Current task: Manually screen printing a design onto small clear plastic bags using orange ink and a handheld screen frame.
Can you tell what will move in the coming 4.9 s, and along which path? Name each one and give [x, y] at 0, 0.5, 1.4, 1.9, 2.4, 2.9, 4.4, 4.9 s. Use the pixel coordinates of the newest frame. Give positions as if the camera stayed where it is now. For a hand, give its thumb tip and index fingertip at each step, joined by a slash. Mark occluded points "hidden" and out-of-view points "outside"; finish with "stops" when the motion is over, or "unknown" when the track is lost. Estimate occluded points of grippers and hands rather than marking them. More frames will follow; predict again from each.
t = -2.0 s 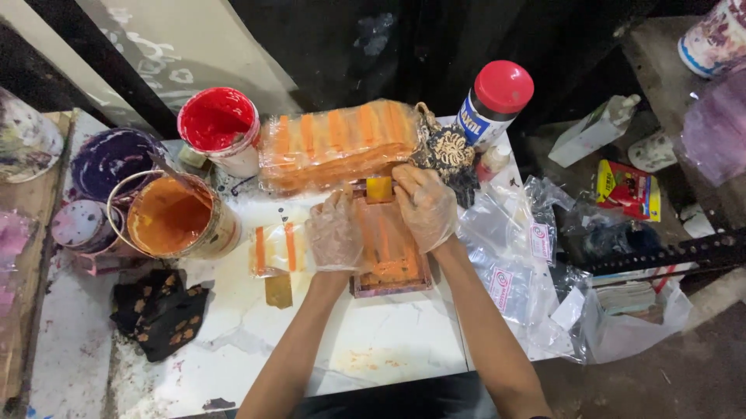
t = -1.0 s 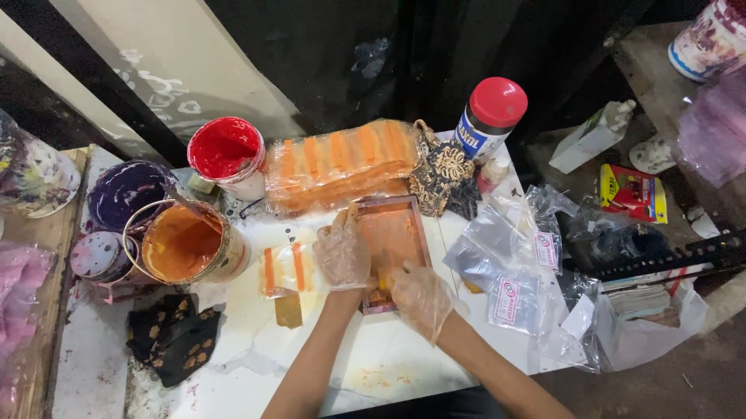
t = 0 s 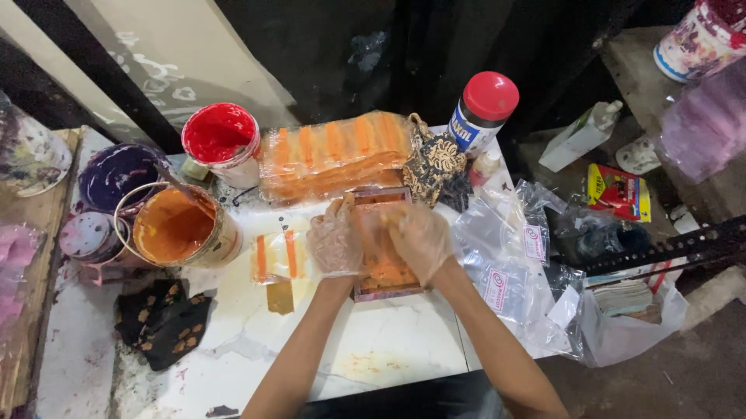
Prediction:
small yellow squeegee: [386, 219] [378, 270] [386, 271] [385, 206] [383, 265] [373, 227] [372, 213] [390, 274]
right hand: [385, 219]/[394, 214] [390, 278]/[393, 281] [391, 258]/[395, 263] [383, 215]/[389, 217] [393, 265]/[397, 271] [379, 223]/[378, 227] [374, 219]/[376, 217] [394, 268]/[398, 275]

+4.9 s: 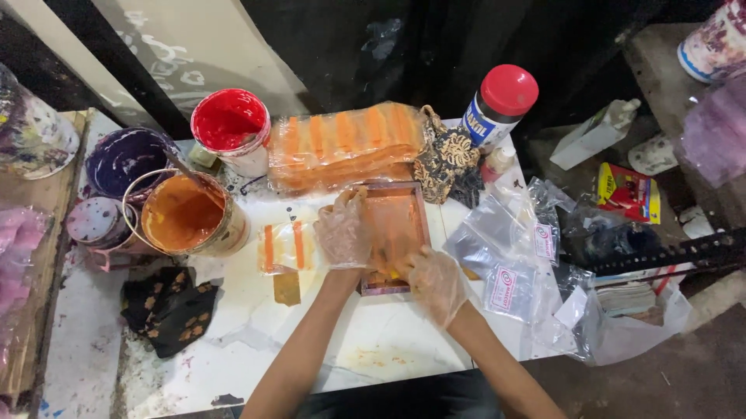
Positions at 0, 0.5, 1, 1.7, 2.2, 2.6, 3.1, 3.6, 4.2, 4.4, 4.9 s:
wooden screen printing frame: [392, 237] [392, 239] [393, 239] [392, 237] [395, 237] [394, 235] [388, 236] [393, 234] [434, 232] [407, 275] [396, 322]
small yellow squeegee: [396, 271] [394, 219] [389, 211] [390, 268] [393, 195] [394, 191] [392, 191] [394, 190] [424, 170] [378, 224] [349, 309]
left hand: [359, 209]/[364, 196] [361, 211]/[367, 197] [362, 204]/[364, 194] [359, 207]/[364, 195] [355, 213]/[362, 192] [354, 202]/[357, 204] [323, 202]/[321, 192] [350, 224]/[337, 187] [330, 210]/[328, 187] [307, 205]/[309, 192] [257, 239]/[255, 241]
right hand: [400, 265]/[404, 272] [396, 224]/[400, 226] [392, 218]/[400, 223] [402, 265]/[403, 278] [402, 191]/[395, 193] [407, 182]/[406, 172] [409, 213]/[421, 216] [411, 220]/[414, 220] [447, 201]/[447, 188] [416, 241]/[407, 231] [382, 284]/[381, 286]

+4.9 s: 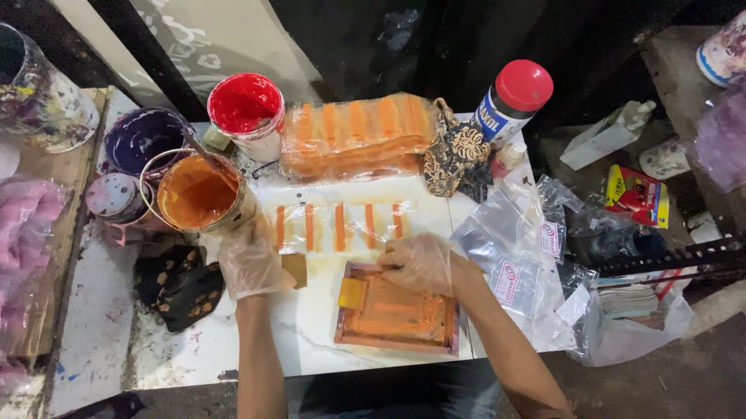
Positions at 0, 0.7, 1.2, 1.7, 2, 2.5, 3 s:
clear plastic bag strip with orange stripes: [339, 227] [342, 228] [345, 227] [349, 216] [357, 216] [365, 113] [362, 113]
left hand: [266, 220]/[263, 222] [272, 238]/[269, 231] [273, 229]/[271, 228] [268, 221]/[264, 214] [264, 208]/[257, 206] [268, 103]/[264, 97] [273, 101]/[276, 86]
right hand: [385, 270]/[385, 273] [411, 213]/[413, 212] [413, 214]/[414, 203] [425, 202]/[427, 192] [446, 194]/[456, 182] [456, 91]/[463, 71] [435, 93]/[438, 78]

